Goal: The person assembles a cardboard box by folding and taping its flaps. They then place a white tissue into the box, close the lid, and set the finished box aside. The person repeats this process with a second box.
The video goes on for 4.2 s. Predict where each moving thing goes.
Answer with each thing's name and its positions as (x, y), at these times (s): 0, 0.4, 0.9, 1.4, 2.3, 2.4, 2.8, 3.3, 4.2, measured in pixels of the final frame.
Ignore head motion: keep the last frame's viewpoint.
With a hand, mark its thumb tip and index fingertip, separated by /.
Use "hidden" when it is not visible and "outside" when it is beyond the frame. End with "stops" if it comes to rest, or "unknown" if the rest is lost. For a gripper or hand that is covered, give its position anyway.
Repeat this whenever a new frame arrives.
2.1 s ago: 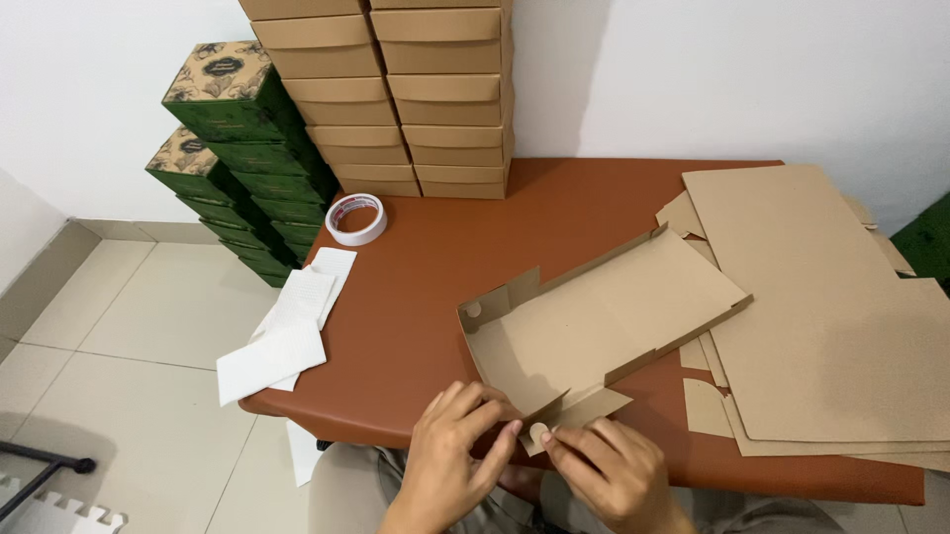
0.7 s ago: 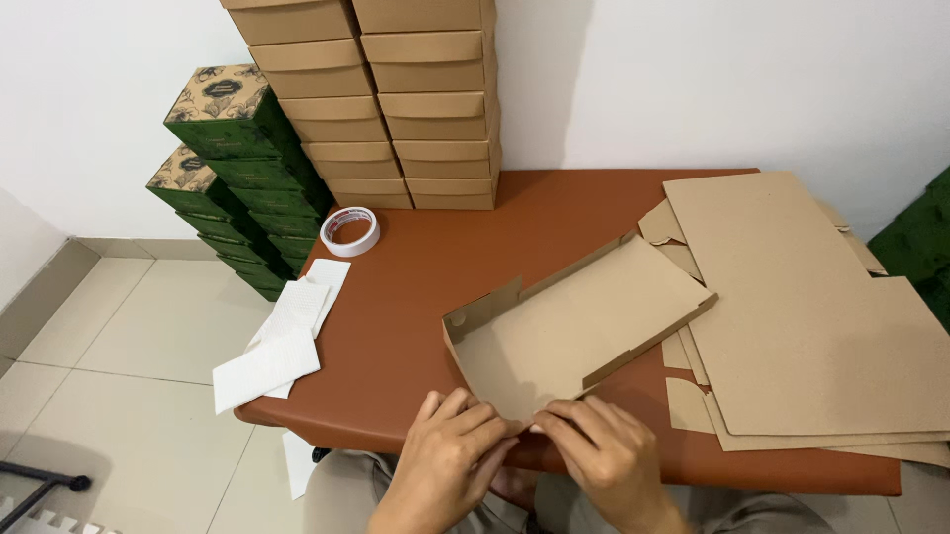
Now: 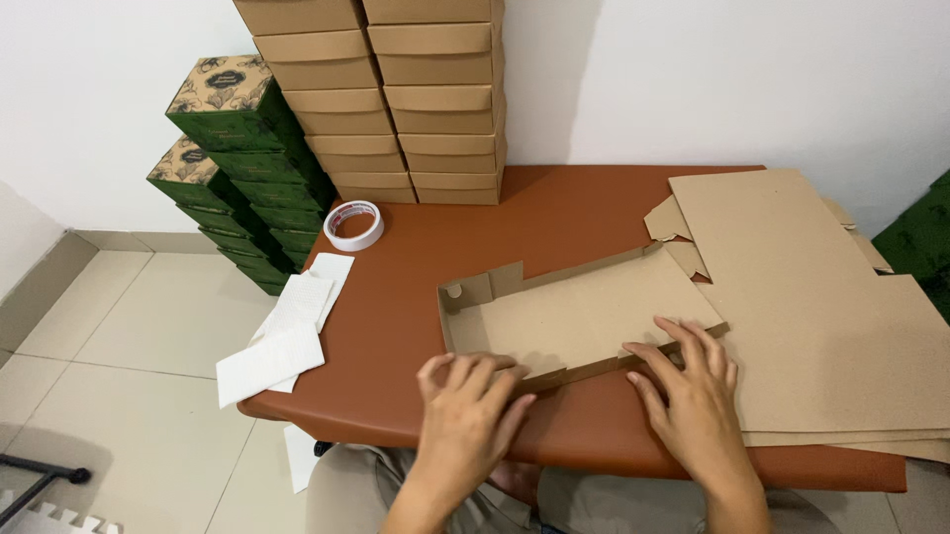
brown cardboard box with hinged lid: (579, 317) (590, 322) (559, 314) (551, 320) (552, 319) (552, 319) (553, 319) (538, 309) (538, 311)
left hand: (531, 392)/(523, 372) (511, 380)/(535, 393) (526, 381)/(529, 394) (535, 387)/(536, 395) (534, 386)/(533, 405) (535, 381)/(531, 405) (525, 383)/(532, 395) (515, 379)/(527, 389) (524, 378)/(514, 391)
right hand: (633, 377)/(626, 351) (617, 376)/(623, 382) (559, 369)/(551, 361) (553, 376)/(540, 370) (557, 375)/(536, 373) (554, 373)/(537, 374) (546, 372)/(546, 379) (553, 367)/(544, 379) (527, 384)/(529, 373)

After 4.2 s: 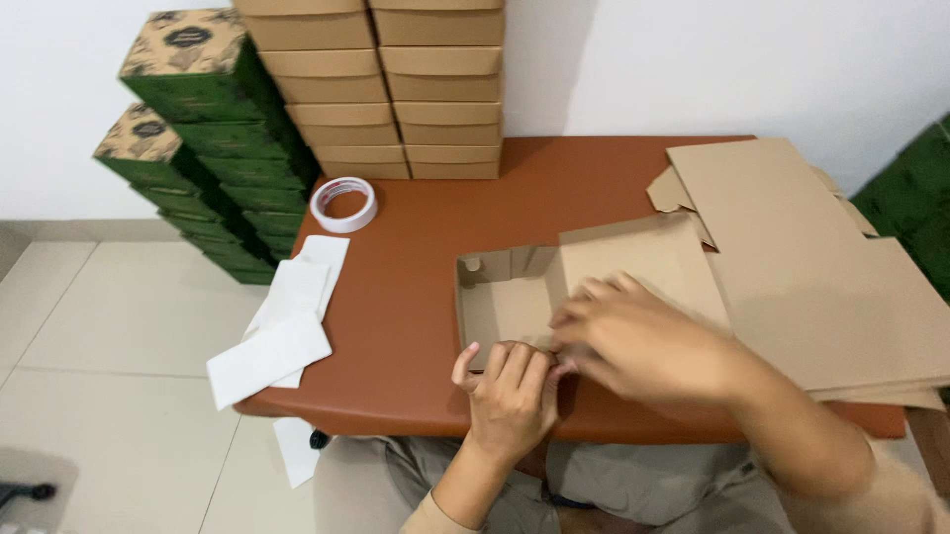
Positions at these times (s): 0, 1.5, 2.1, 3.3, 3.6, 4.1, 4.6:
brown cardboard box with hinged lid: (567, 289) (542, 303) (548, 292) stops
left hand: (557, 359)/(545, 373) (524, 345)/(528, 344) (551, 348)/(543, 355) (542, 345)/(532, 358) (534, 350)/(538, 357) (550, 347)/(539, 352) (553, 359)/(541, 363)
right hand: (561, 365)/(560, 353) (636, 391)/(655, 353) (571, 380)/(578, 376) (566, 377)/(576, 398) (566, 376)/(574, 394) (567, 375)/(578, 400) (566, 372)/(579, 381)

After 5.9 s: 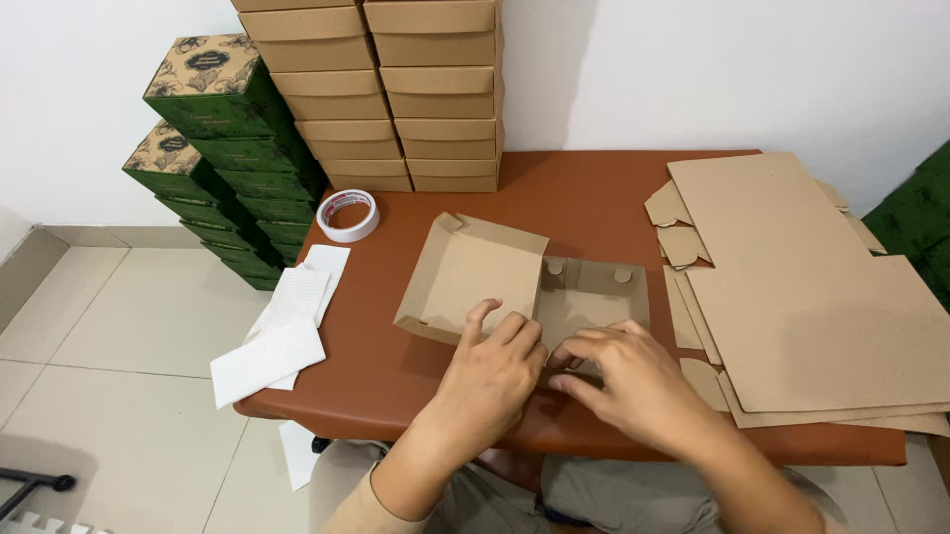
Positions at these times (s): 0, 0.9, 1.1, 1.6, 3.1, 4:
left hand: (523, 361)/(529, 366) (446, 383)/(456, 378) (445, 385)/(461, 372) (453, 378)/(461, 384) (451, 376)/(454, 386) (472, 399)/(469, 379)
right hand: (553, 384)/(560, 371) (531, 377)/(527, 340) (496, 372)/(485, 376) (474, 391)/(478, 404) (473, 385)/(476, 403) (481, 377)/(486, 395)

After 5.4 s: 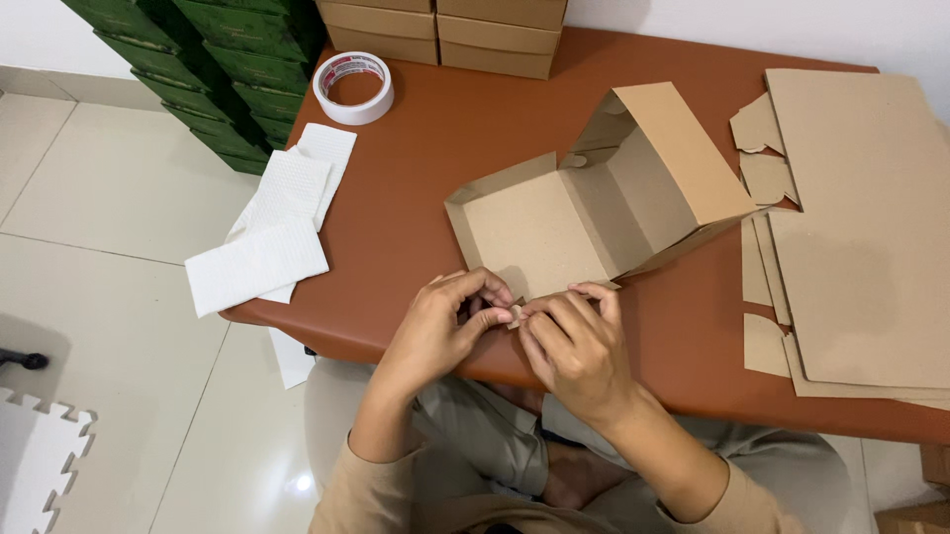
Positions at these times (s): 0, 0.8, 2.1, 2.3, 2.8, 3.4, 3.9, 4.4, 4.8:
brown cardboard box with hinged lid: (601, 208) (597, 205) (606, 197) (609, 195) (609, 202) (549, 240) (572, 233) (575, 234) (568, 229)
left hand: (516, 317)/(509, 307) (518, 333)/(509, 310) (524, 318)/(495, 301) (525, 321)/(496, 314) (523, 319)/(509, 314) (468, 368)/(464, 325) (618, 365)/(596, 350) (602, 333)/(595, 351) (612, 339)/(602, 362)
right hand: (526, 313)/(533, 332) (527, 308)/(532, 324) (526, 294)/(504, 296) (518, 306)/(509, 301) (526, 306)/(528, 320) (600, 357)/(572, 373) (625, 380)/(614, 329) (635, 350)/(632, 352) (636, 350)/(623, 337)

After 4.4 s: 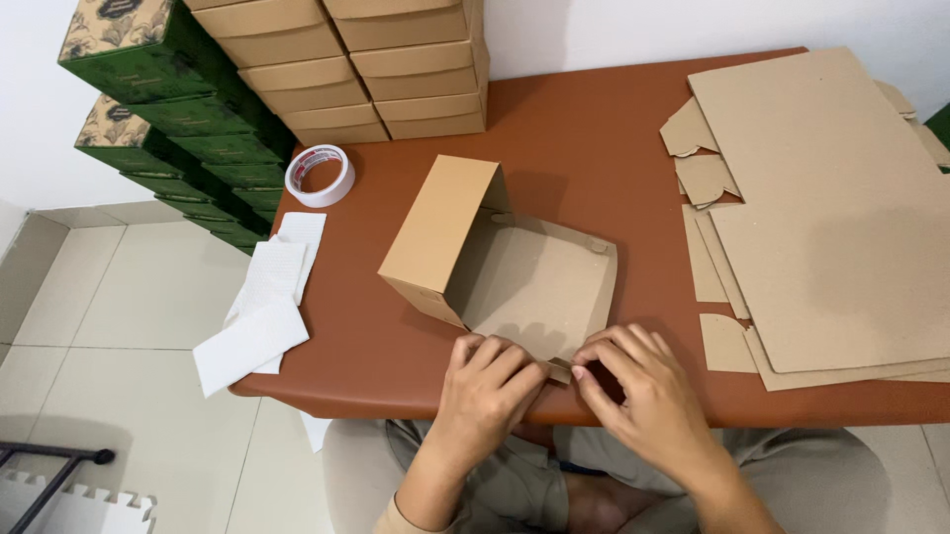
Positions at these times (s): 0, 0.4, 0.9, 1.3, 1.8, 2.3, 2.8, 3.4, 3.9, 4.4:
brown cardboard box with hinged lid: (502, 270) (492, 268) (487, 271) (483, 275) (492, 269) (481, 269) (475, 280) (520, 215) (523, 214) (529, 202)
left hand: (538, 358)/(536, 376) (544, 363)/(541, 386) (553, 369)/(557, 380) (555, 372)/(552, 388) (551, 371)/(555, 382) (547, 373)/(538, 375) (456, 365)/(423, 351) (571, 346)/(559, 283) (462, 148)/(476, 155) (450, 169)/(460, 179)
right hand: (578, 369)/(579, 371) (577, 369)/(565, 358) (580, 368)/(563, 364) (574, 375)/(564, 376) (575, 360)/(579, 375) (556, 362)/(565, 368) (638, 338)/(605, 348) (650, 155)/(620, 141) (618, 149)/(639, 79) (593, 181)/(604, 123)

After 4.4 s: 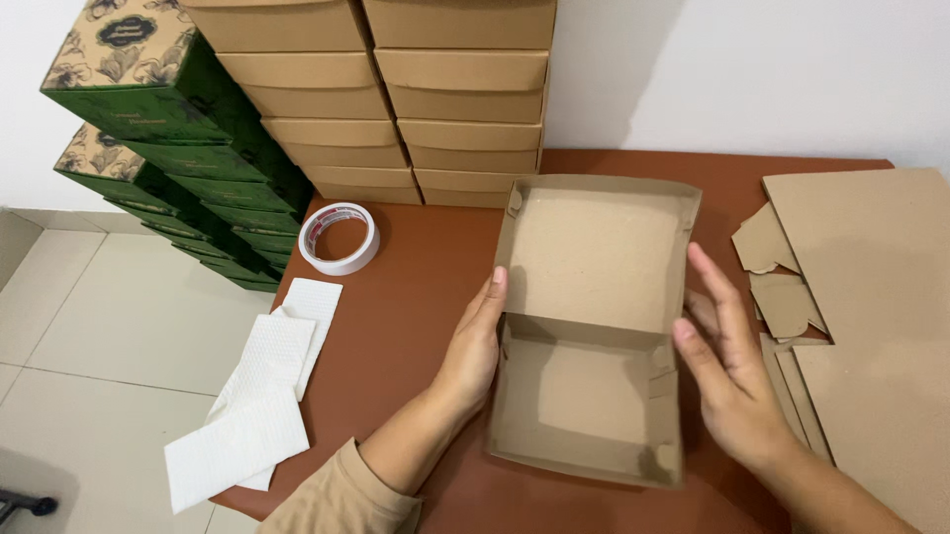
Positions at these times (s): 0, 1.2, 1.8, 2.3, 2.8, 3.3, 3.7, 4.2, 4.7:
brown cardboard box with hinged lid: (591, 326) (631, 307) (621, 309) (622, 312) (625, 309) (619, 308) (615, 341) (614, 346) (605, 337)
folded white tissue: (236, 449) (251, 450) (632, 391) (626, 390) (619, 358) (619, 358) hidden hidden hidden
left hand: (499, 274)/(499, 269) (211, 468)/(210, 474) (593, 361)/(594, 341) (562, 376)/(585, 366) (589, 269)/(559, 269) (518, 306)/(520, 301) (514, 320)/(551, 280) (527, 416)/(569, 343) (525, 413)/(572, 339)
right hand: (682, 327)/(697, 253) (707, 303)/(725, 246) (704, 315)/(723, 245) (706, 310)/(721, 248) (706, 310)/(735, 240) (716, 307)/(720, 243) (699, 332)/(671, 296) (711, 346)/(657, 307) (687, 384)/(660, 316)

